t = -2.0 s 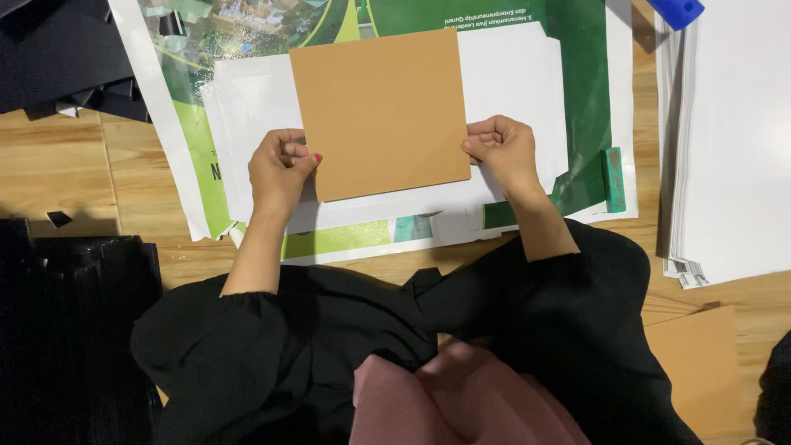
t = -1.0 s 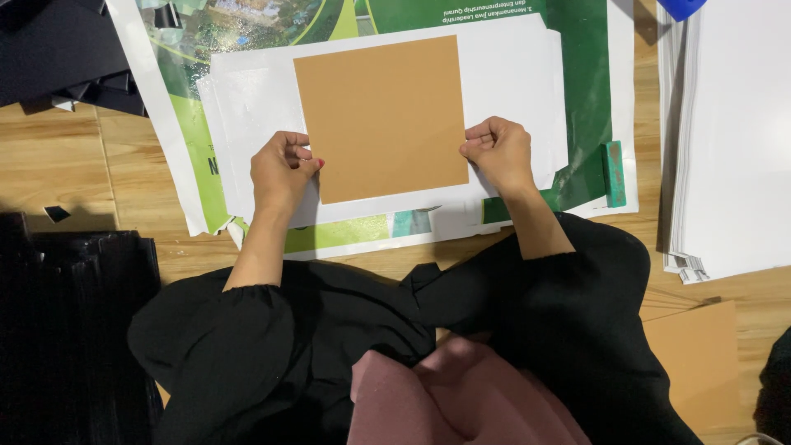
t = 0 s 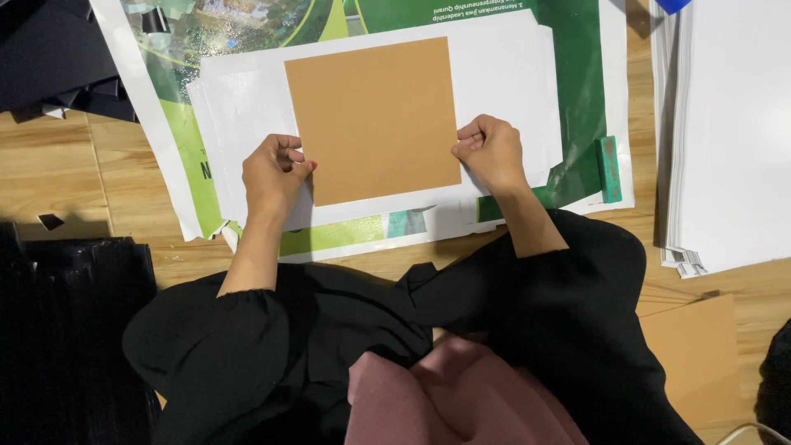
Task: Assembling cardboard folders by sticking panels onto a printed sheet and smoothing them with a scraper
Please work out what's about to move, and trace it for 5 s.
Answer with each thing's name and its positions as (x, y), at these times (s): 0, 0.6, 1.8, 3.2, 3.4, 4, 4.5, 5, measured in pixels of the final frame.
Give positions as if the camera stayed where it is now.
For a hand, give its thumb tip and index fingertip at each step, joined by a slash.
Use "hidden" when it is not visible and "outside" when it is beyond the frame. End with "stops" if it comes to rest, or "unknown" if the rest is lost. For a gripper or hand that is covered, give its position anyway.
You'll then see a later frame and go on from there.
left hand: (309, 167)/(298, 148) (310, 168)/(297, 149) (309, 169)/(299, 152) (315, 166)/(306, 123) (317, 166)/(305, 122) (319, 169)/(307, 124) stops

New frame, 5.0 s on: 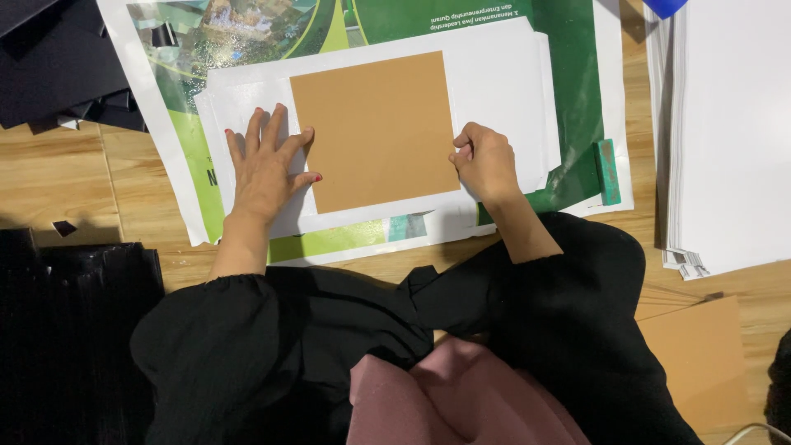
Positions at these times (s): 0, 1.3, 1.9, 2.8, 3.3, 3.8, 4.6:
narrow brown cardboard panel: hidden hidden hidden hidden hidden outside (499, 99)
left hand: (321, 174)/(310, 134) (344, 192)/(360, 130) (323, 191)/(298, 143) (210, 375)/(154, 360) (207, 409)/(169, 383) (186, 393)/(174, 351) (456, 154)/(442, 88)
right hand: (459, 158)/(461, 148) (486, 157)/(502, 114) outside (425, 217)/(419, 188) (438, 206)/(434, 179) (379, 248)/(366, 223) (530, 116)/(540, 93)

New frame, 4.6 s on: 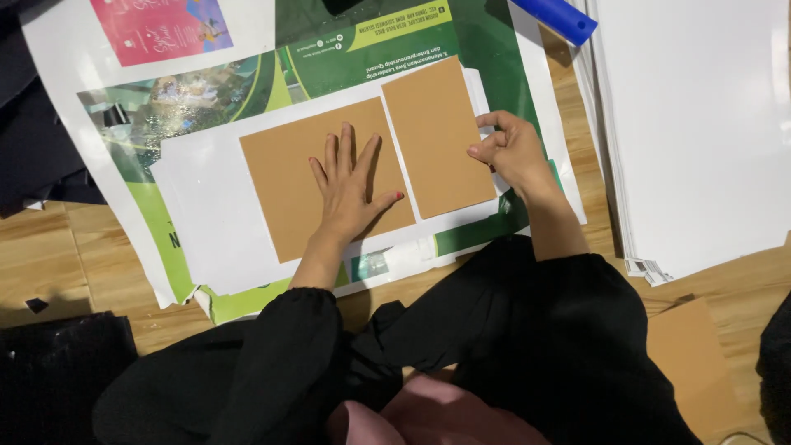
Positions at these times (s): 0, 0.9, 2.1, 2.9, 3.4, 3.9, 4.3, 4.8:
narrow brown cardboard panel: (439, 137) (429, 148) stops
left hand: (401, 195)/(378, 137) (414, 203)/(392, 137) (412, 203)/(393, 136) (416, 205)/(393, 136) (414, 206)/(394, 136) (417, 199)/(387, 117) (426, 179)/(379, 91) (424, 176)/(383, 92)
right hand: (469, 150)/(477, 127) (463, 164)/(468, 135) (462, 165)/(468, 135) (464, 166)/(469, 137) (464, 166)/(468, 140) (463, 167)/(468, 138) (503, 148)/(506, 124) (489, 181)/(485, 152)

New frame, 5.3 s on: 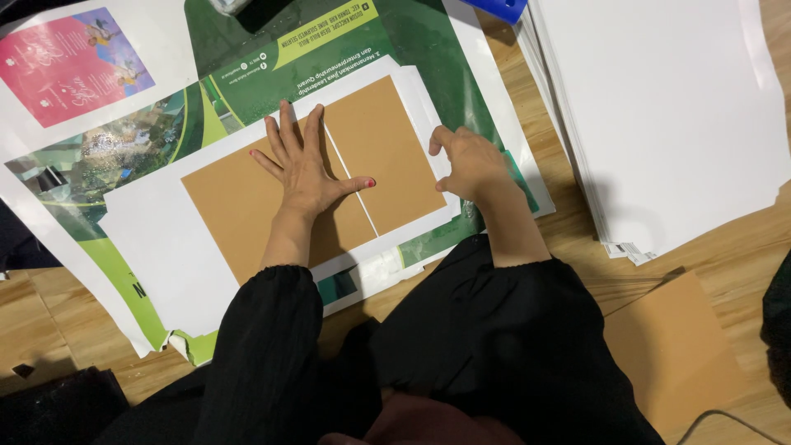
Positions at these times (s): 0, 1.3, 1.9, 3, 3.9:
left hand: (379, 186)/(321, 104) (377, 184)/(322, 105) (376, 184)/(321, 105) (377, 226)/(332, 138) (376, 227)/(331, 141)
right hand: (442, 189)/(439, 157) (436, 189)/(437, 167) (435, 189)/(437, 167) (427, 179)/(423, 144) (428, 180)/(421, 145)

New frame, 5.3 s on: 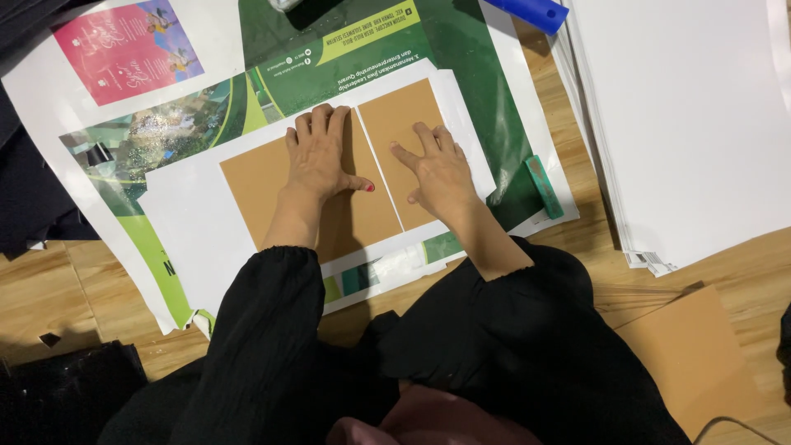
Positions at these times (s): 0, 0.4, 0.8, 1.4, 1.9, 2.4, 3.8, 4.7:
left hand: (368, 194)/(345, 112) (368, 194)/(346, 112) (368, 193)/(346, 111) (367, 194)/(346, 110) (398, 208)/(360, 118) (402, 210)/(370, 122) stops
right hand: (411, 199)/(396, 150) (412, 200)/(396, 151) (412, 199)/(397, 150) (412, 199)/(396, 150) (424, 153)/(439, 110) stops

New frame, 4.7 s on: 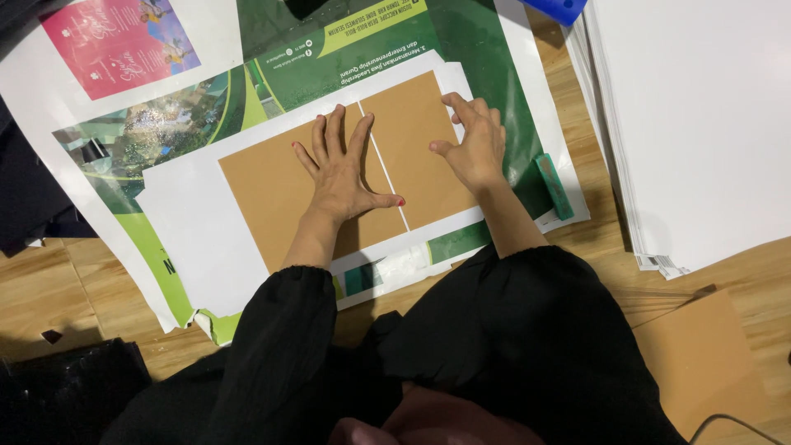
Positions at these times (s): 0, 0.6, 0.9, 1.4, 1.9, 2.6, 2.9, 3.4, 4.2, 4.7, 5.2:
narrow brown cardboard panel: hidden hidden hidden hidden hidden hidden outside outside (216, 228) (206, 233) (205, 233)
left hand: (407, 209)/(371, 117) (406, 207)/(370, 116) (405, 207)/(361, 114) (383, 203)/(330, 122) outside outside outside outside (177, 228)/(172, 214) (175, 230)/(171, 216) (182, 234)/(164, 222)
right hand: (431, 150)/(442, 103) (431, 150)/(442, 105) (432, 149)/(447, 107) (434, 168)/(431, 143) (386, 266)/(412, 255) (403, 273)/(424, 267) (402, 275)/(423, 270) (383, 267)/(400, 263) (256, 270)/(238, 224) (249, 280)/(236, 223) (250, 284)/(237, 225)

